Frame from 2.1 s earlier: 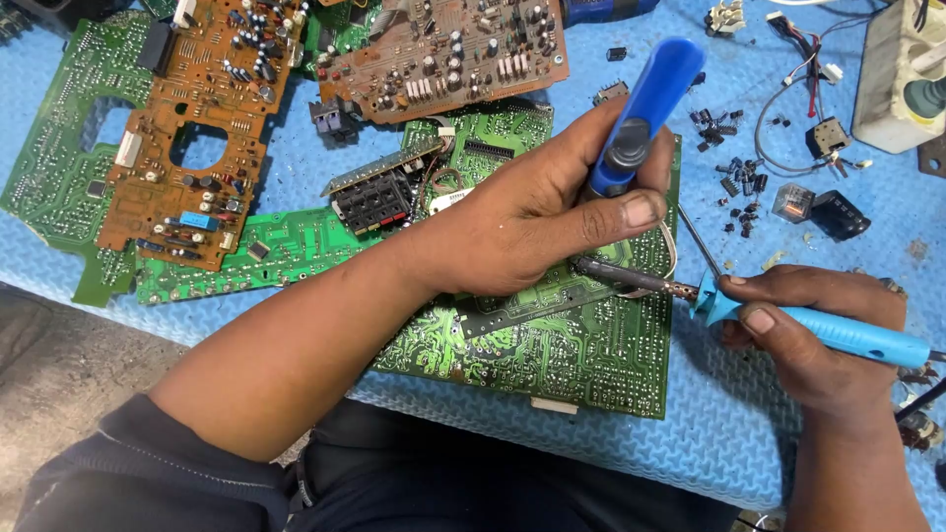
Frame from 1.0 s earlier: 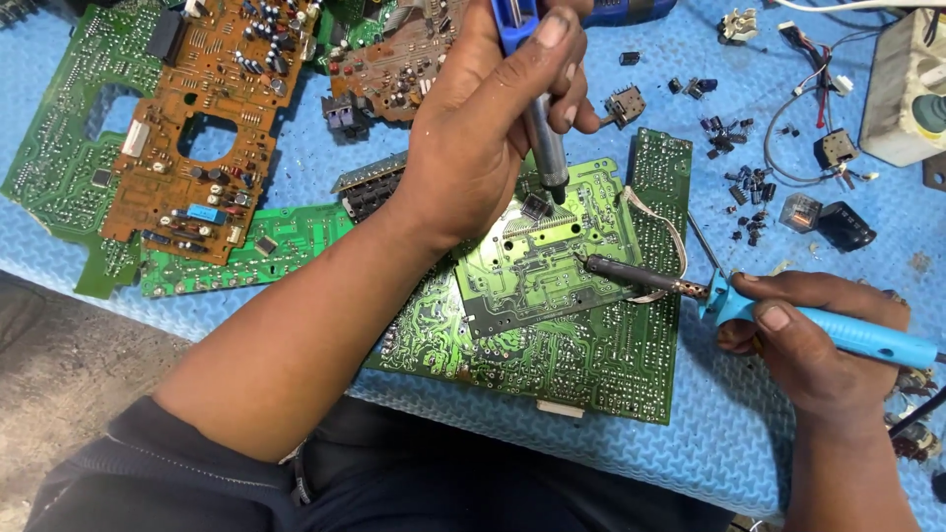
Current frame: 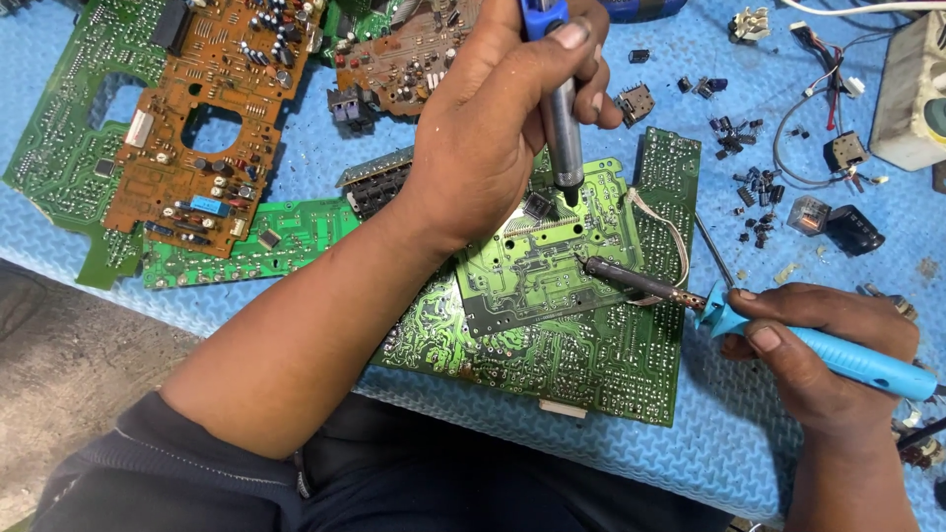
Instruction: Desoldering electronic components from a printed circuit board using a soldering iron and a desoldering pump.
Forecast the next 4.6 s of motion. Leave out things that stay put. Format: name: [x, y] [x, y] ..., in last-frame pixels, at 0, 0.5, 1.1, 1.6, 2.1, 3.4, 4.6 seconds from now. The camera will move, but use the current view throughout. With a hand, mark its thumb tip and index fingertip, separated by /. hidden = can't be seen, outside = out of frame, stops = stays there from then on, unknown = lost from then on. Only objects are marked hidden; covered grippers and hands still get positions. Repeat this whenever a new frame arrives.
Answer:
blue and silver desoldering pump: [550, 52] [559, 60] [488, 69] [537, 53] [584, 81] [664, 205] [574, 175]
left hand: [574, 42]/[590, 9] [584, 56]/[611, 25] outside/[509, 92] [581, 29]/outside [625, 83]/[648, 35] [686, 244]/[715, 236] [573, 225]/[566, 177]
right hand: [750, 325]/[743, 294] [748, 327]/[748, 293] [754, 320]/[747, 290] [756, 320]/[750, 288] [747, 328]/[744, 295] [749, 323]/[741, 292] [773, 314]/[758, 282]

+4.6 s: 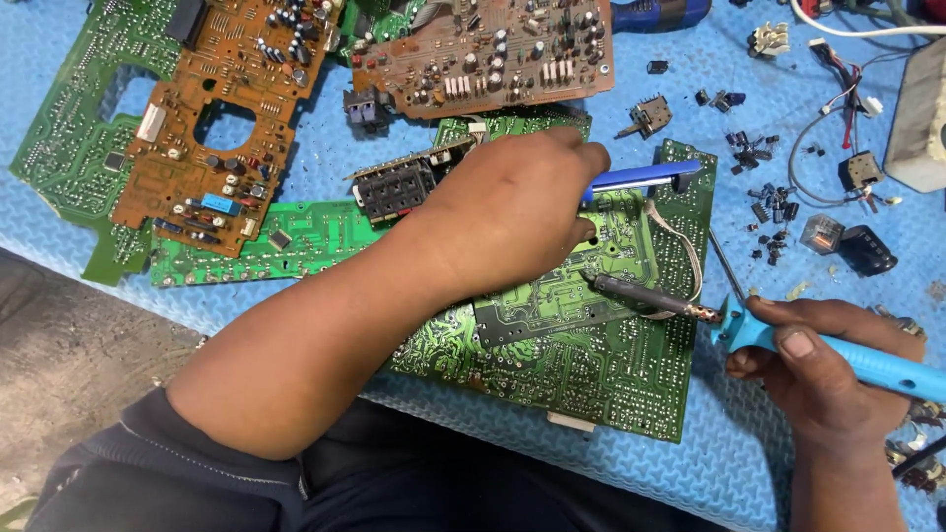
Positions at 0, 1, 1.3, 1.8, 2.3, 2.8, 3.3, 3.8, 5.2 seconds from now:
light blue soldering iron: [772, 334] [750, 331] [751, 334] [751, 331] [750, 331] [749, 338] [752, 338] [745, 342] [747, 347]
blue and silver desoldering pump: [591, 185] [592, 183] [593, 181] [592, 179] [592, 179] [594, 182] [598, 18] [543, 92] [550, 120]
left hand: [588, 236]/[583, 187] [576, 228]/[600, 177] [576, 232]/[599, 174] [573, 229]/[594, 175] [571, 231]/[593, 176] [573, 229]/[600, 175] [617, 45]/outside [564, 31]/[563, 103] [605, 119]/[612, 64]
right hand: [786, 332]/[771, 298] [756, 331]/[748, 297] [754, 334]/[747, 301] [759, 332]/[750, 296] [758, 334]/[751, 298] [745, 340]/[740, 305] [744, 338]/[735, 309] [742, 340]/[734, 309] [731, 351]/[730, 321]

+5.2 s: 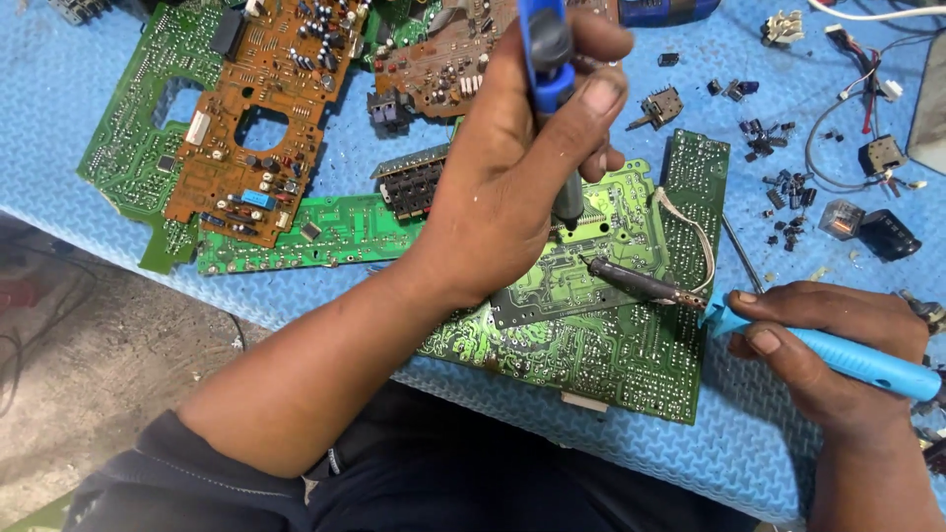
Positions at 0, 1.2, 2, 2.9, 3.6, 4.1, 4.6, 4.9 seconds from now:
blue and silver desoldering pump: [556, 100] [553, 188] [495, 145] [500, 149] [453, 114] [510, 154] [520, 172] [517, 174]
left hand: [605, 97]/[611, 48] [603, 200]/[599, 166] [532, 145]/[538, 111] [535, 149]/[542, 118] [435, 54]/[492, 71] [553, 156]/[549, 115] [564, 180]/[558, 131] [559, 180]/[555, 134]
right hand: [746, 331]/[745, 302] [747, 332]/[743, 302] [774, 307]/[768, 280] [750, 324]/[747, 290] stops

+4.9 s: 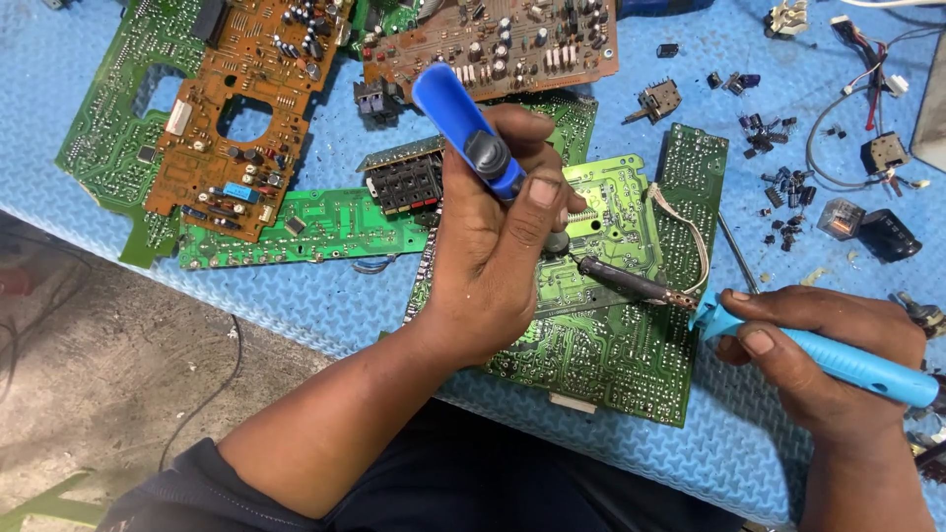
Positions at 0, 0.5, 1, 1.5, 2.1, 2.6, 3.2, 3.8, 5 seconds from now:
light blue soldering iron: [755, 328] [755, 328] [777, 313] [764, 317] [764, 326] [763, 324] [762, 325] [759, 326] [782, 314]
blue and silver desoldering pump: [500, 173] [519, 204] [429, 146] [434, 148] [446, 150] [476, 163] [460, 187] [495, 189] [436, 160]
left hand: [543, 180]/[540, 131] [569, 216]/[557, 185] [451, 127]/[455, 99] [455, 141]/[458, 106] [472, 142]/[476, 112] [521, 165]/[517, 123] [376, 134]/[476, 227] [543, 193]/[536, 160] [458, 147]/[464, 127]
right hand: [739, 331]/[738, 297] [738, 330]/[737, 296] [796, 312]/[780, 283] [767, 313]/[759, 279] [753, 323]/[745, 288] [753, 327]/[748, 288] [750, 328]/[746, 290] [747, 326]/[740, 293] [781, 307]/[766, 275]

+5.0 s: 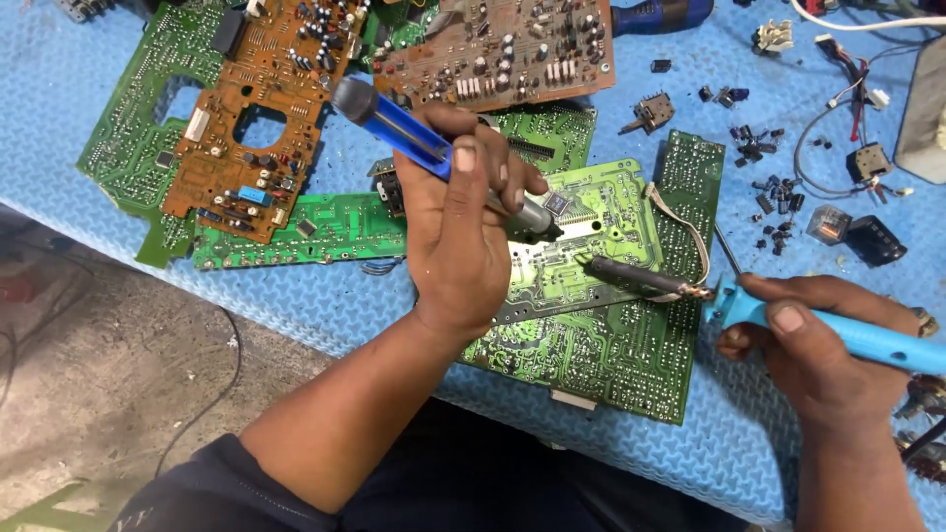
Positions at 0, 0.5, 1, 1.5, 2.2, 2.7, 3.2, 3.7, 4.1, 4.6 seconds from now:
light blue soldering iron: [772, 313] [749, 310] [750, 318] [745, 320] [743, 326] [746, 327] [745, 329] [743, 328] [744, 327] [775, 307]
blue and silver desoldering pump: [446, 161] [455, 158] [452, 159] [455, 160] [452, 161] [478, 180] [460, 165] [497, 201] [508, 206] [448, 176]
left hand: [467, 149]/[472, 131] [482, 152]/[486, 132] [483, 152]/[485, 133] [486, 153]/[489, 132] [486, 155]/[480, 122] [464, 149]/[513, 171] [497, 152]/[497, 115] [538, 211]/[535, 171] [547, 216]/[542, 178] [474, 167]/[464, 122]
right hand: [771, 306]/[756, 276] [753, 307]/[740, 278] [749, 318]/[741, 285] [736, 325]/[734, 289] [727, 331]/[724, 299] [728, 334]/[724, 302] [728, 338]/[725, 304] [727, 335]/[720, 301] [724, 335]/[720, 302] [780, 309]/[771, 279]

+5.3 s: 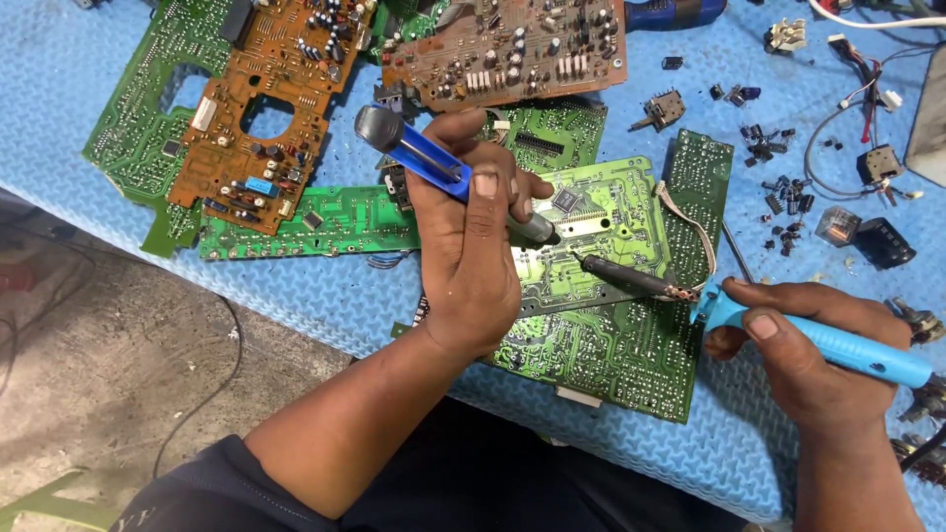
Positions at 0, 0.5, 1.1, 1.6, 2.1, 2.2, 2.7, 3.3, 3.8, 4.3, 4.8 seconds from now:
light blue soldering iron: [754, 318] [747, 329] [745, 332] [746, 334] [746, 333] [746, 332] [746, 333] [789, 316] [791, 313] [797, 312] [782, 315]
blue and silver desoldering pump: [458, 179] [461, 177] [458, 178] [468, 148] [504, 171] [506, 171] [513, 175] [450, 139] [496, 221] [514, 236] [507, 247]
left hand: [485, 175]/[479, 130] [487, 174]/[481, 127] [449, 177]/[482, 163] [466, 116]/[492, 115] [545, 174]/[544, 141] [551, 176]/[546, 146] [554, 183]/[556, 151] [490, 122]/[480, 76] [538, 306]/[550, 161] [538, 302]/[575, 139] [525, 342]/[580, 168]
right hand: [751, 321]/[749, 290] [732, 330]/[731, 297] [729, 336]/[728, 307] [730, 338]/[729, 310] [730, 338]/[729, 310] [730, 337]/[725, 310] [731, 337]/[726, 309] [807, 317]/[791, 289] [818, 305]/[798, 287] [820, 304]/[799, 280] [804, 305]/[781, 283]

